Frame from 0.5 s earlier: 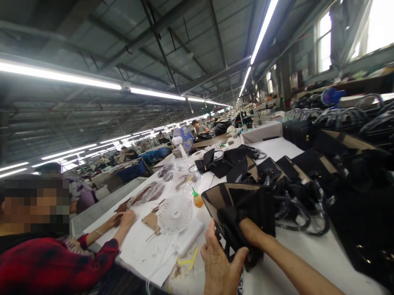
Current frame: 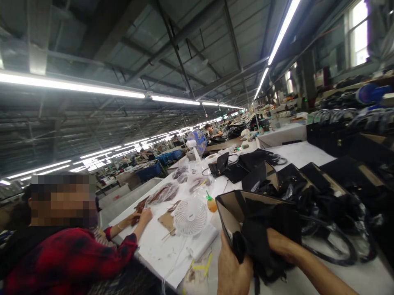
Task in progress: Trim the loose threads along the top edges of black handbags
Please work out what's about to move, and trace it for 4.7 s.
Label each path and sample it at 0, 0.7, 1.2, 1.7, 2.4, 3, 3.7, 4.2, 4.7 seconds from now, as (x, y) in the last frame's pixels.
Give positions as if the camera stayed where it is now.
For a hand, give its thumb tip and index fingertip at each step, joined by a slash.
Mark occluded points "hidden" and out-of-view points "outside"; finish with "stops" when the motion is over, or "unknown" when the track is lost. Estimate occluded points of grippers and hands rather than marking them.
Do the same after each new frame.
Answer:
black handbag with tan inner rim: (257, 234) (289, 260) (276, 259) (275, 255) (273, 250) (264, 250) (263, 248) (260, 246) (257, 244)
left hand: (246, 247)/(228, 222) (227, 251)/(232, 229) (228, 228)/(224, 218) (225, 227)/(225, 220) (223, 224)/(224, 216) (213, 222)/(216, 218) (213, 223)/(216, 220) (214, 224)/(217, 221) (214, 225)/(214, 224)

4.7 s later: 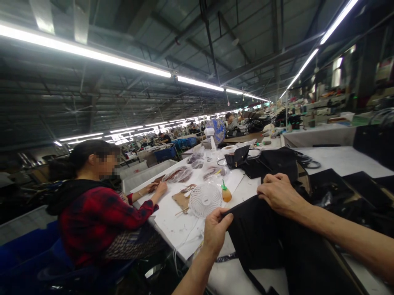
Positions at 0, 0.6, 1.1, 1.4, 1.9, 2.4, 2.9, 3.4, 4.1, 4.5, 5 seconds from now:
black handbag with tan inner rim: (283, 246) (284, 244) (283, 240) (286, 241) (283, 239) (284, 236) (283, 234) (284, 234) (279, 234) (278, 236) (273, 254)
left hand: (233, 215)/(233, 214) (234, 210)/(235, 212) (237, 208)/(239, 212) (242, 206)/(241, 209) (258, 203)/(259, 201) (258, 201)/(260, 202) (255, 200)/(258, 201) (256, 201)/(259, 201) (254, 202)/(256, 202) (258, 202)/(257, 195) (240, 197)/(240, 200)

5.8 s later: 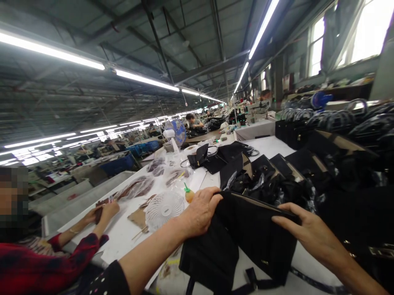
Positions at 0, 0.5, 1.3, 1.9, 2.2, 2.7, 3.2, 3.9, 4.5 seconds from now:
black handbag with tan inner rim: (241, 238) (241, 238) (239, 236) (240, 232) (239, 230) (239, 229) (246, 231) (251, 231) (249, 232)
left hand: (210, 216)/(223, 199) (243, 213)/(253, 202) (238, 197)/(235, 198) (236, 194)/(231, 195) (226, 190)/(226, 193) (225, 189)/(224, 192) (223, 202)/(224, 189) (226, 190)/(226, 187) (221, 194)/(221, 186)
right hand: (277, 215)/(277, 213) (271, 213)/(269, 213) (269, 205)/(268, 210) (251, 193)/(254, 199) (253, 193)/(256, 198) (246, 192)/(249, 196) (245, 194)/(249, 198) (252, 190)/(253, 192) (237, 188)/(240, 188)

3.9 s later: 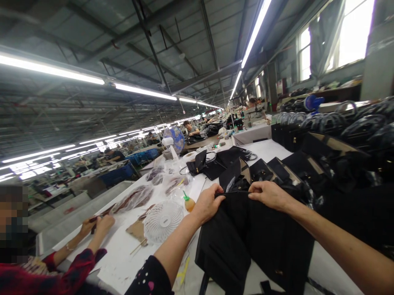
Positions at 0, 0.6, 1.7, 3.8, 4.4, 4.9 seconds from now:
black handbag with tan inner rim: (251, 239) (250, 240) (246, 244) (225, 257) (225, 258) (226, 262)
left hand: (224, 197)/(224, 194) (219, 201)/(219, 193) (211, 211)/(217, 207) (186, 251)/(190, 254) (191, 250)/(195, 255) (190, 251)/(194, 252)
right hand: (250, 196)/(251, 197) (236, 194)/(238, 194) (233, 197)/(236, 198) (266, 240)/(265, 243) (223, 222)/(217, 220) (209, 228)/(212, 233)

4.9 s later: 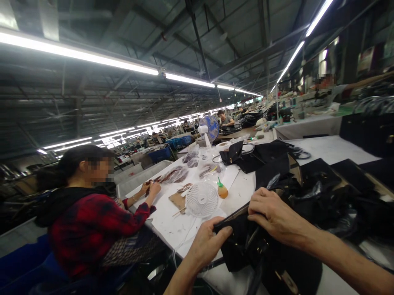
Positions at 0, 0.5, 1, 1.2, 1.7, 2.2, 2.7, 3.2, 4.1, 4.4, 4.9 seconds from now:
black handbag with tan inner rim: (269, 252) (270, 252) (270, 250) (270, 250) (269, 251) (268, 251) (271, 251) (267, 249) (270, 250) (269, 248) (266, 239)
left hand: (231, 229)/(232, 231) (231, 226)/(234, 223) (233, 225)/(234, 222) (231, 220)/(233, 224) (234, 218)/(235, 226) (234, 217)/(240, 220) (235, 218)/(240, 223) (239, 213)/(241, 219) (243, 219)/(251, 214) (248, 214)/(248, 204) (256, 208)/(261, 201)
right hand: (250, 215)/(255, 221) (241, 212)/(246, 221) (242, 211)/(245, 219) (243, 210)/(245, 219) (241, 210)/(242, 219) (248, 208)/(249, 214) (249, 208)/(251, 215) (252, 208)/(255, 213) (260, 197)/(261, 203) (258, 197)/(258, 201) (274, 191)/(270, 194)

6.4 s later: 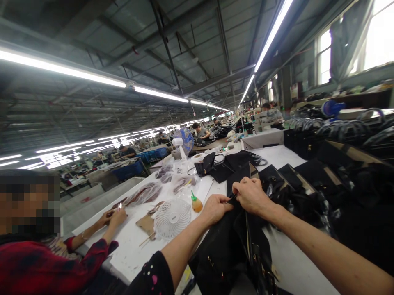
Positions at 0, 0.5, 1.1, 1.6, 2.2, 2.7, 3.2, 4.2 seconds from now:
black handbag with tan inner rim: (235, 252) (236, 247) (237, 262) (250, 267) (253, 264) (254, 261) (256, 261) (245, 255)
left hand: (232, 209)/(235, 207) (232, 201)/(231, 208) (209, 209)/(207, 213) (210, 225)/(224, 207) (232, 224)/(229, 217) (228, 212)/(226, 215) (227, 206)/(224, 210) (214, 210)/(215, 209)
right hand: (240, 196)/(236, 195) (239, 194)/(235, 193) (265, 259)/(254, 236) (275, 243)/(280, 251) (273, 232)/(271, 235) (257, 220)/(257, 214) (254, 210)/(254, 210) (243, 201)/(244, 206)

